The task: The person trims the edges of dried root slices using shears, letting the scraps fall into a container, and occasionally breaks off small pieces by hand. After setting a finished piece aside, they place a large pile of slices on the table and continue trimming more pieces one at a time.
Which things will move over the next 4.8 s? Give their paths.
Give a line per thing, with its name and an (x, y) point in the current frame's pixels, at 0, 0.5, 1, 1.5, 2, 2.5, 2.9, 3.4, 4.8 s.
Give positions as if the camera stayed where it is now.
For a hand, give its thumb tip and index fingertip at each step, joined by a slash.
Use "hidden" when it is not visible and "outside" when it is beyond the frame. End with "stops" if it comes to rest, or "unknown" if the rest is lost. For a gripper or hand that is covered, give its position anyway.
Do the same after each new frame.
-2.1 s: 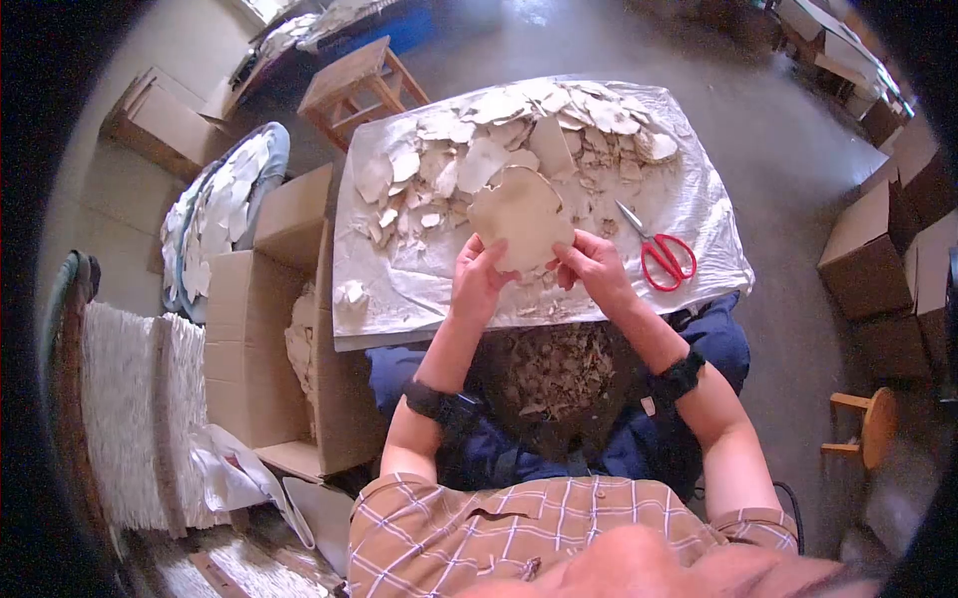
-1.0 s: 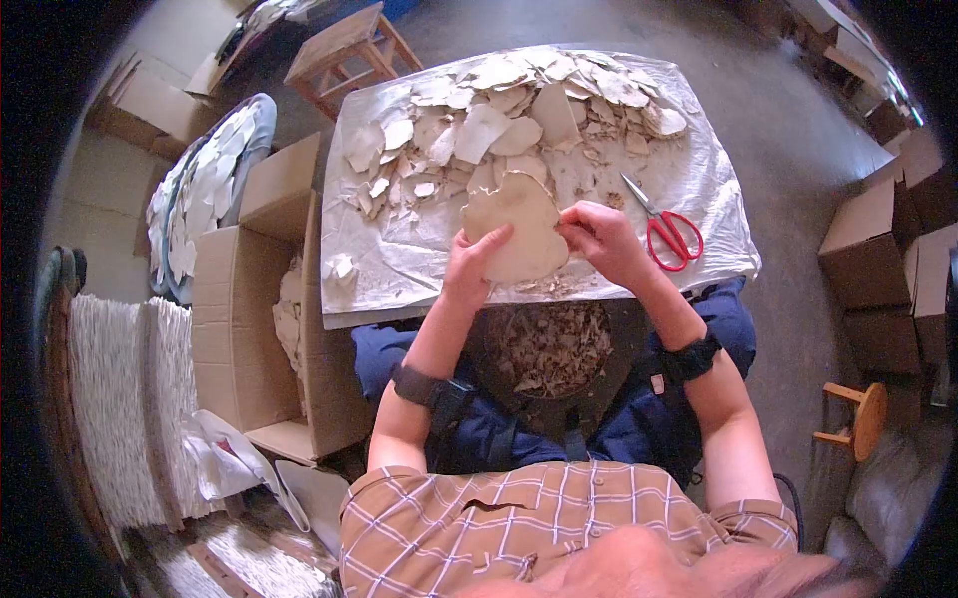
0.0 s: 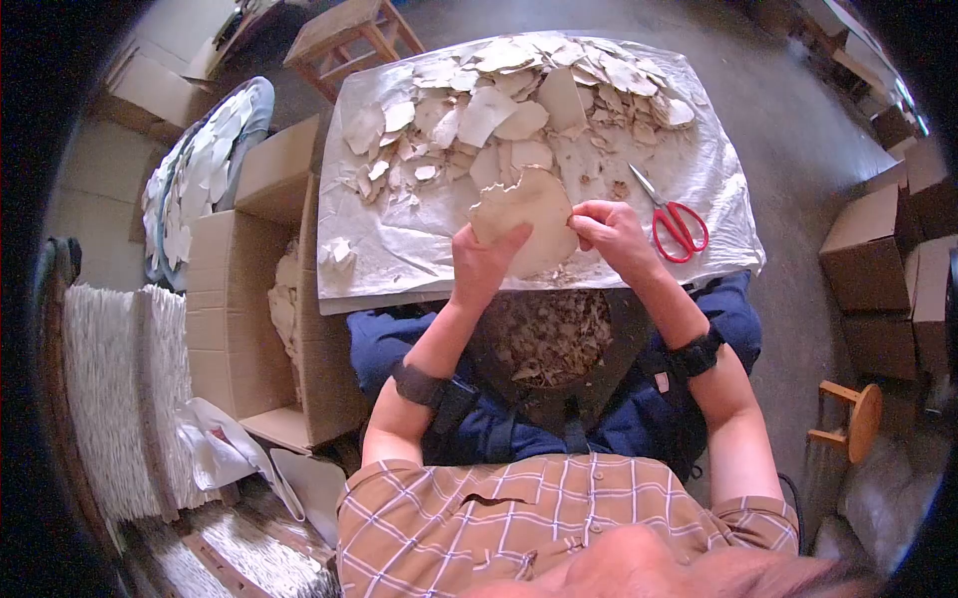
large round root slice: (524, 221) (526, 222) (545, 243) (542, 249) (497, 201) (516, 192) (492, 265) (398, 212) hidden
left hand: (527, 228)/(519, 208) (525, 225)/(522, 206) (535, 254)/(532, 237) (541, 245)/(534, 241) (459, 194)/(459, 192) (494, 213)/(489, 193) (483, 254)/(479, 239) (382, 237)/(374, 231) (471, 174)/(458, 170)
right hand: (570, 220)/(564, 222) (576, 220)/(582, 218) (567, 249)/(566, 243) (549, 246)/(559, 243) (578, 209)/(583, 212) (553, 224)/(542, 227) (558, 226)/(556, 215) (550, 247)/(547, 245) (573, 233)/(568, 238)

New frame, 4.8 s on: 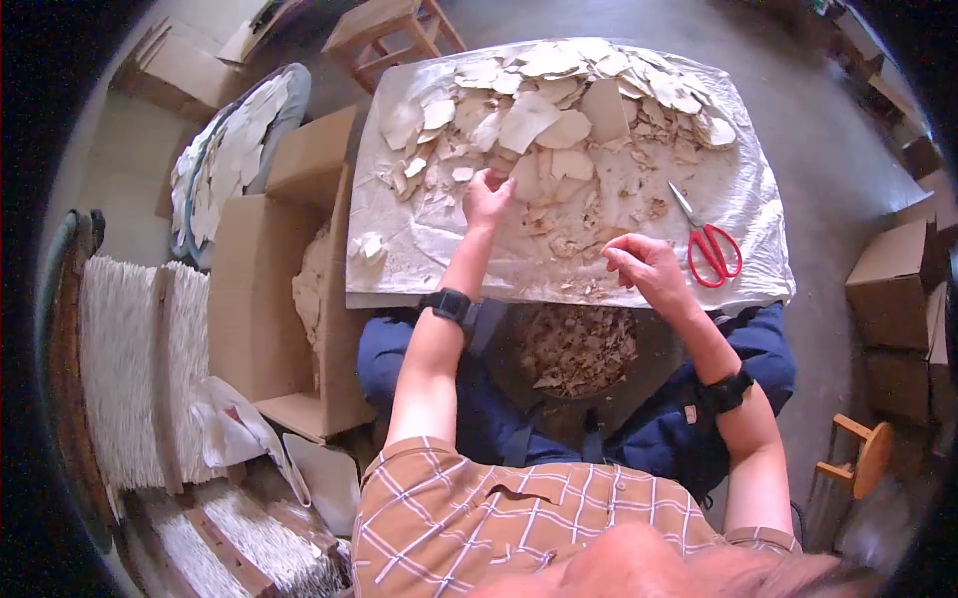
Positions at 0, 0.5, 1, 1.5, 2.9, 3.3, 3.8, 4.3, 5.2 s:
red-handled shears: (705, 241) (705, 241) (705, 241) (705, 241) (632, 293) (625, 301) (620, 304) (620, 294) (629, 283)
large oval root slice: (524, 176) (454, 170) (567, 223) (562, 274) (568, 280) (576, 291) (572, 291) (574, 287) (540, 283)
left hand: (510, 179)/(496, 175) (416, 153)/(411, 164) (522, 211)/(518, 193) (566, 250)/(570, 240) (560, 246)/(567, 237) (573, 267)/(574, 258) (567, 271)/(568, 262) (564, 265)/(564, 256) (544, 267)/(545, 257)
right hand: (611, 251)/(606, 256) (596, 253)/(593, 255) (608, 227)/(603, 234) (598, 245)/(600, 250) (618, 303)/(623, 261) (617, 305)/(620, 275) (612, 309)/(612, 276) (616, 297)/(619, 266) (631, 291)/(627, 262)

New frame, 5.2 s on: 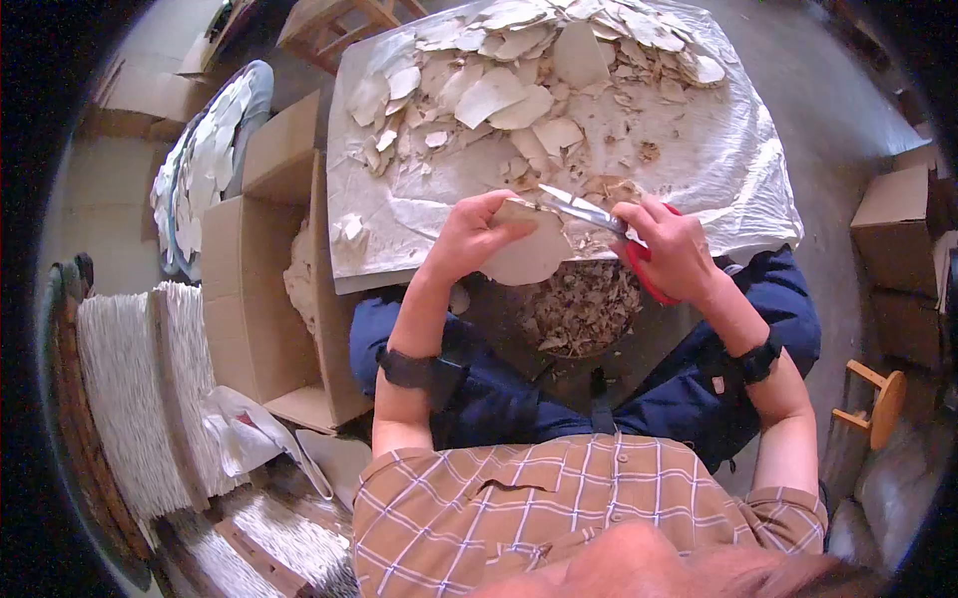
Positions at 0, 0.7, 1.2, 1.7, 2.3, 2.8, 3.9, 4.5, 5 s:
red-handled shears: (624, 235) (626, 247) (621, 274) (616, 261) (630, 215) (642, 190) (609, 218) (615, 217) (624, 219)
large oval root slice: (525, 245) (515, 260) (514, 264) (519, 258) (555, 275) (537, 203) (498, 154) (498, 154) (503, 178)
left hand: (528, 227)/(529, 216) (522, 246)/(522, 231) (516, 252)/(524, 231) (511, 204)/(521, 207) (575, 232)/(570, 232) (499, 155)/(526, 154) (467, 153)/(470, 137) (472, 156)/(459, 137) (487, 180)/(472, 159)
right hand: (628, 243)/(621, 213) (637, 253)/(628, 233) (611, 296)/(606, 280) (600, 275)/(592, 248) (594, 232)/(586, 198) (611, 185)/(607, 169) (578, 220)/(600, 185) (581, 222)/(603, 187) (599, 230)/(617, 189)

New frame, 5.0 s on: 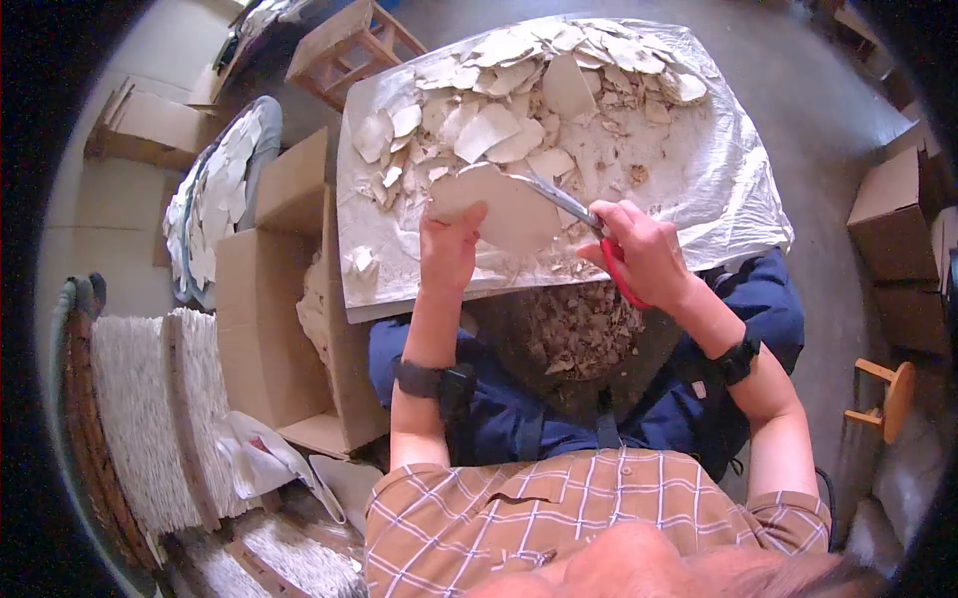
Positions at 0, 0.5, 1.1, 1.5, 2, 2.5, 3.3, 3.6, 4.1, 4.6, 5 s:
red-handled shears: (602, 236) (615, 218) (658, 207) (664, 208) (629, 214) (614, 216) (621, 222) (631, 212) (634, 203) (639, 204) (638, 218)
large oval root slice: (497, 208) (474, 224) hidden hidden hidden hidden hidden hidden hidden hidden hidden
angular root slice: (486, 132) (486, 132) (486, 128) (481, 131) (467, 127) (514, 159) (520, 164) (495, 155) (472, 236) hidden hidden
left hand: (483, 210)/(469, 191) (446, 213)/(449, 199) (462, 155)/(458, 147) (479, 143)/(437, 133) (443, 151)/(442, 145) (485, 194)/(484, 179) (497, 197)/(493, 176) (469, 183)/(466, 170) (424, 285)/(418, 292) (349, 241)/(338, 238) (493, 151)/(485, 149)
right hand: (587, 250)/(600, 211) (604, 228)/(619, 210) (657, 213)/(663, 198) (667, 216)/(673, 202) (628, 217)/(632, 193) (593, 228)/(611, 192) (596, 231)/(615, 199) (601, 211)/(621, 188) (612, 205)/(627, 191) (616, 206)/(630, 193) (636, 218)/(644, 199)

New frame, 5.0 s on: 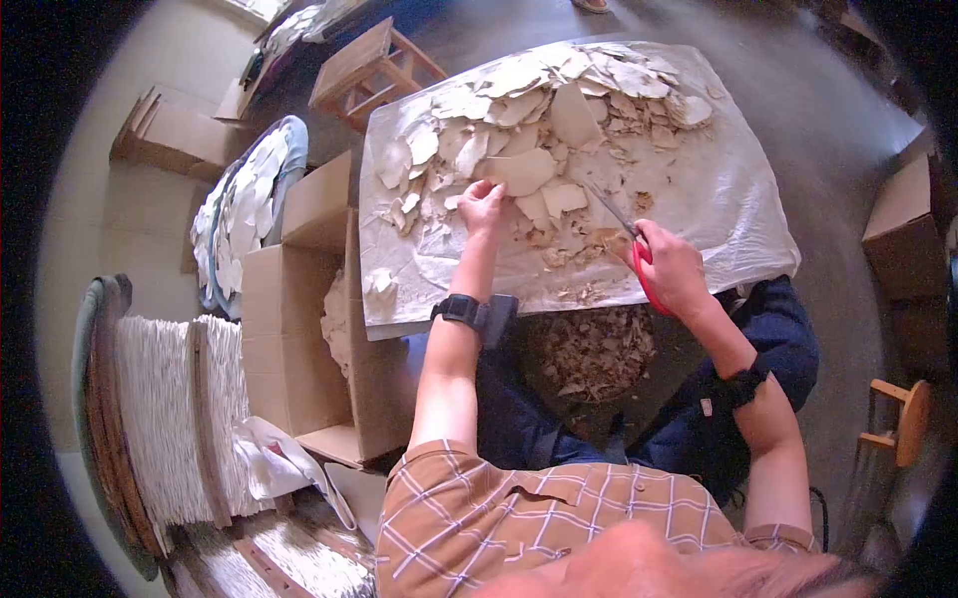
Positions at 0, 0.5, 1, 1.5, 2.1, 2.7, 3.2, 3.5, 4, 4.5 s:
red-handled shears: (636, 247) (614, 262) (609, 272) (609, 285) (601, 285) (599, 296) (601, 289) (612, 277) (599, 274) (589, 282)
small oblong root slice: (519, 172) (522, 258) (521, 254) (517, 255) (506, 262) (516, 274) (512, 279) (515, 254) (487, 244) (501, 256)
left hand: (502, 182)/(496, 179) (512, 230)/(515, 220) (515, 230)/(517, 220) (517, 234)/(515, 225) (510, 245)/(511, 234) (522, 263)/(524, 253) (520, 269)/(522, 257) (512, 259)/(511, 249) (482, 248)/(476, 235) (511, 267)/(508, 238)
right hand: (634, 247)/(643, 228) (603, 275)/(616, 235) (595, 290)/(604, 250) (597, 303)/(602, 268) (585, 294)/(599, 266) (584, 313)/(595, 286) (587, 305)/(597, 274) (586, 284)/(603, 270) (585, 290)/(598, 262) (586, 300)/(590, 265)

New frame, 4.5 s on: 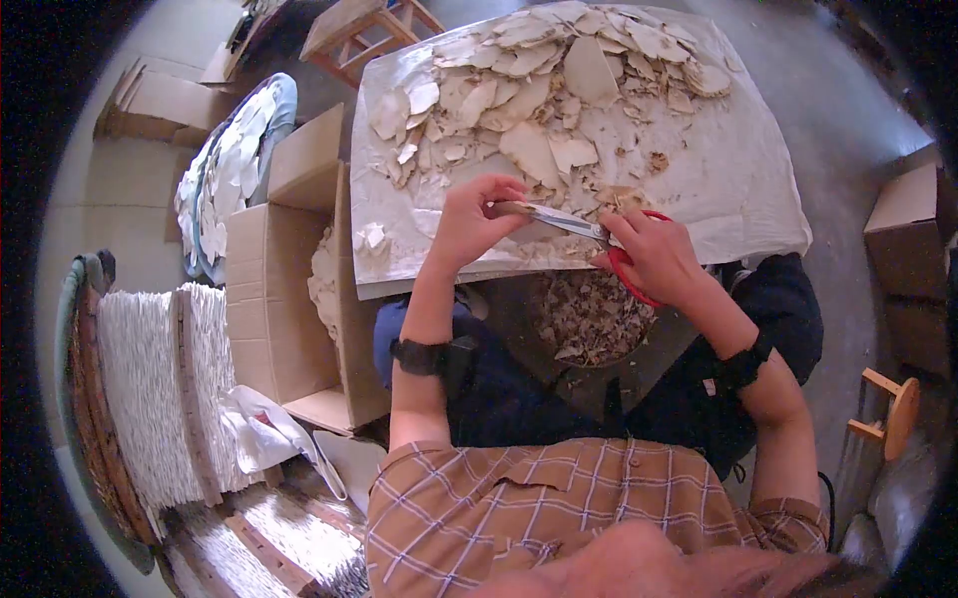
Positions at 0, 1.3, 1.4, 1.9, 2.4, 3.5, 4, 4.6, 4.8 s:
red-handled shears: (608, 239) (637, 192) (640, 191) (654, 188) (633, 212) (645, 224) (640, 213) stops
small oblong root slice: (512, 208) (576, 236) (579, 242) (585, 218) (378, 202) hidden hidden hidden hidden
left hand: (524, 219)/(522, 188) (563, 210)/(568, 204) (568, 212)/(574, 211) (540, 179)/(536, 165) (369, 211)/(382, 207) (545, 188)/(537, 175) (478, 202)/(486, 186) (510, 198)/(501, 179) (539, 203)/(510, 177)
right hand: (604, 259)/(610, 221) (606, 215)/(612, 184) (614, 213)/(617, 183) (630, 202)/(635, 173) (609, 227)/(610, 208) (644, 222)/(638, 196) (637, 217)/(636, 190) (633, 225)/(635, 209) (630, 227)/(632, 210)

